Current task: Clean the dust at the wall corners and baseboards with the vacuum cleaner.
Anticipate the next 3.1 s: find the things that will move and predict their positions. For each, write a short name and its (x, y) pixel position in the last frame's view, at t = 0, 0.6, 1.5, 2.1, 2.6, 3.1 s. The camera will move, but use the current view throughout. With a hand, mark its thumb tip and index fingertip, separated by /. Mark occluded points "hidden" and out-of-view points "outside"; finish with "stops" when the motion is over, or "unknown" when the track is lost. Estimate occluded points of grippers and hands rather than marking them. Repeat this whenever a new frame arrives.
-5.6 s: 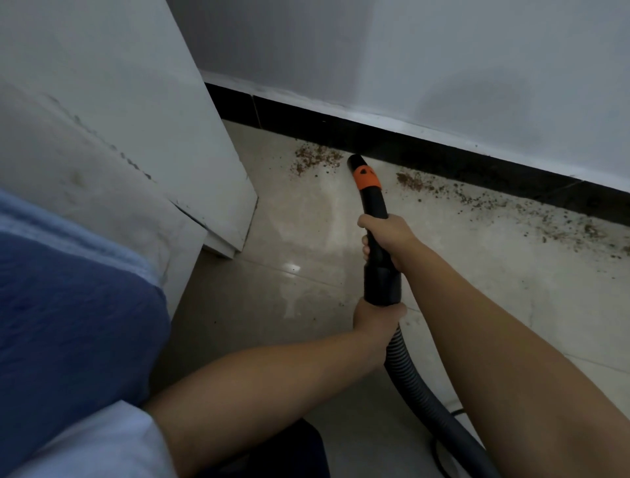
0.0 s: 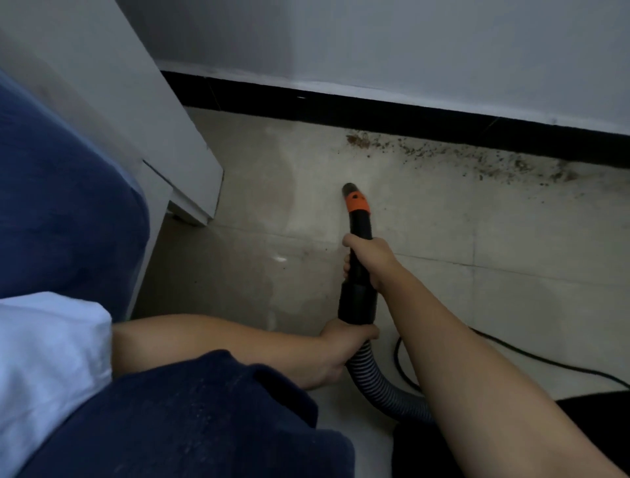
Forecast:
black and orange vacuum hose nozzle: (360, 241) (421, 234) (400, 220) (382, 207) (369, 206) (375, 203)
left hand: (376, 333)/(369, 325) (436, 318)/(422, 312) (408, 306)/(401, 299) (399, 286)/(393, 281) unknown
right hand: (338, 246)/(345, 248) (400, 235)/(408, 235) (382, 225)/(388, 224) (364, 213)/(370, 211) (353, 211)/(360, 208) (360, 206)/(368, 205)

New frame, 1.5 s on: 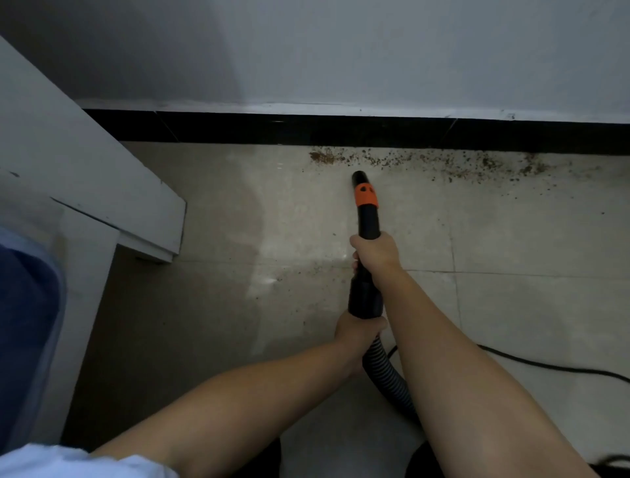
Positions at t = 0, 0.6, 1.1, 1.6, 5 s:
black and orange vacuum hose nozzle: (369, 235) (349, 223) (335, 223) (342, 219) (353, 198)
left hand: (387, 326)/(381, 318) (375, 306)/(370, 300) unknown
right hand: (351, 242)/(358, 240) (330, 232)/(338, 229) (319, 231)/(327, 227) (326, 225)/(335, 222) (336, 205)/(345, 203)

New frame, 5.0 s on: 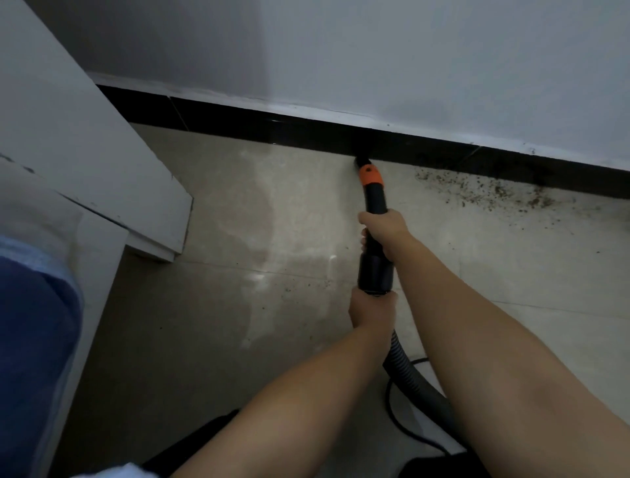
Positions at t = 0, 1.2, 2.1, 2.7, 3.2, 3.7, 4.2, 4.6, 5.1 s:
black and orange vacuum hose nozzle: (376, 217) (529, 291) (512, 274) (522, 272) (528, 269) (477, 254) (507, 250) (474, 245) (510, 239)
left hand: (392, 294)/(380, 287) (540, 372)/(516, 371) (526, 359)/(504, 347) (538, 357)/(515, 349) (528, 352)/(504, 340) (499, 339)/(488, 334) (511, 335)/(490, 323) (496, 327)/(477, 318) (501, 322)/(484, 310)
right hand: (357, 221)/(366, 220) (511, 294)/(514, 292) (492, 278)/(492, 276) (504, 277)/(509, 276) (508, 270)/(510, 270) (466, 262)/(466, 257) (488, 254)/(492, 253) (460, 251)/(462, 247) (491, 241)/(494, 242)

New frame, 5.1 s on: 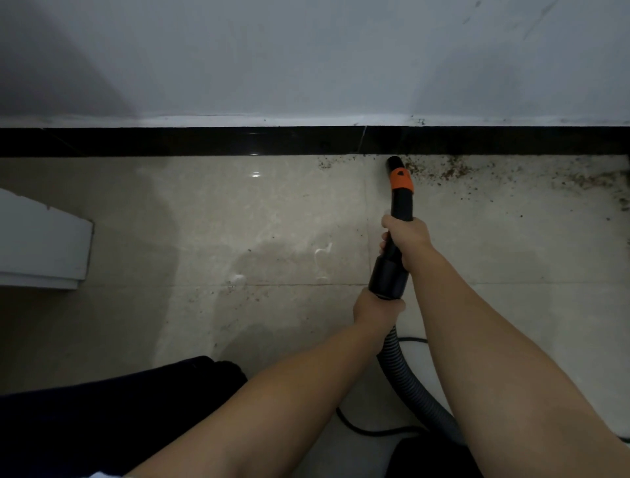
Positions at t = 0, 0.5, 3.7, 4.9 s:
black and orange vacuum hose nozzle: (401, 219) (383, 218) (443, 297) (537, 284)
right hand: (379, 224)/(385, 224) (362, 228)/(369, 224) (431, 317)/(433, 306) (511, 288)/(517, 289)

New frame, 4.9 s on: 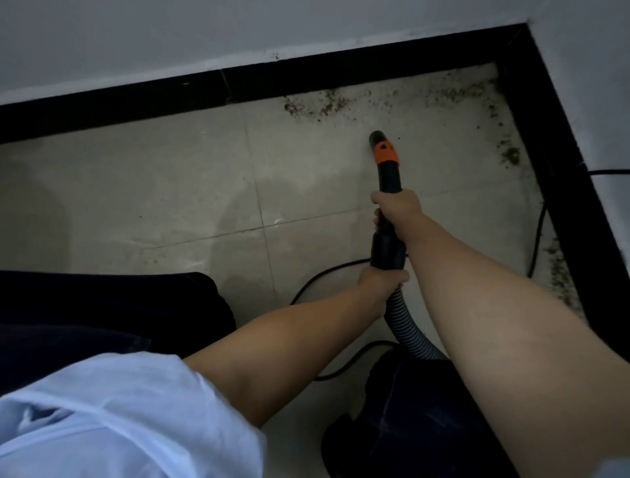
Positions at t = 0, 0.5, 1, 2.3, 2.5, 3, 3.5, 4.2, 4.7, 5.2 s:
black and orange vacuum hose nozzle: (391, 193) (405, 223) (379, 188) (356, 166) (363, 164) (324, 170) (343, 160) (347, 153) (309, 159) (364, 149)
left hand: (411, 280)/(404, 276) (441, 316)/(429, 307) (409, 272)/(403, 271) (381, 250)/(375, 248) (382, 248)/(375, 245) (365, 246)/(360, 243) (371, 241)/(362, 240) (372, 233)/(362, 231) (348, 235)/(340, 235) (378, 233)/(368, 227)
right hand: (371, 202)/(376, 202) (386, 237)/(391, 233) (361, 201)/(367, 198) (337, 176)/(344, 176) (343, 173)/(350, 173) (309, 181)/(313, 177) (325, 171)/(331, 169) (330, 164)/(334, 161) (294, 170)/(298, 166) (344, 159)/(350, 157)

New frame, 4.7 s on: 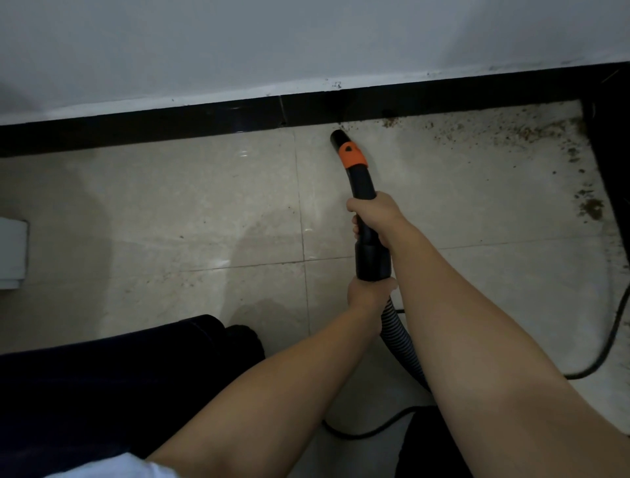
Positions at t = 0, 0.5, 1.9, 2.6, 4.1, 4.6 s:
black and orange vacuum hose nozzle: (364, 198) (425, 193) (355, 187) (415, 177) (439, 223) (447, 282)
left hand: (398, 285)/(387, 280) (432, 286)/(419, 275) (392, 272)/(385, 270) (425, 267)/(416, 263) (452, 319)/(444, 316) (494, 390)/(478, 379)
right hand: (348, 210)/(352, 206) (403, 201)/(409, 199) (339, 198)/(343, 195) (395, 182)/(402, 181) (419, 231)/(424, 229) (431, 296)/(436, 291)

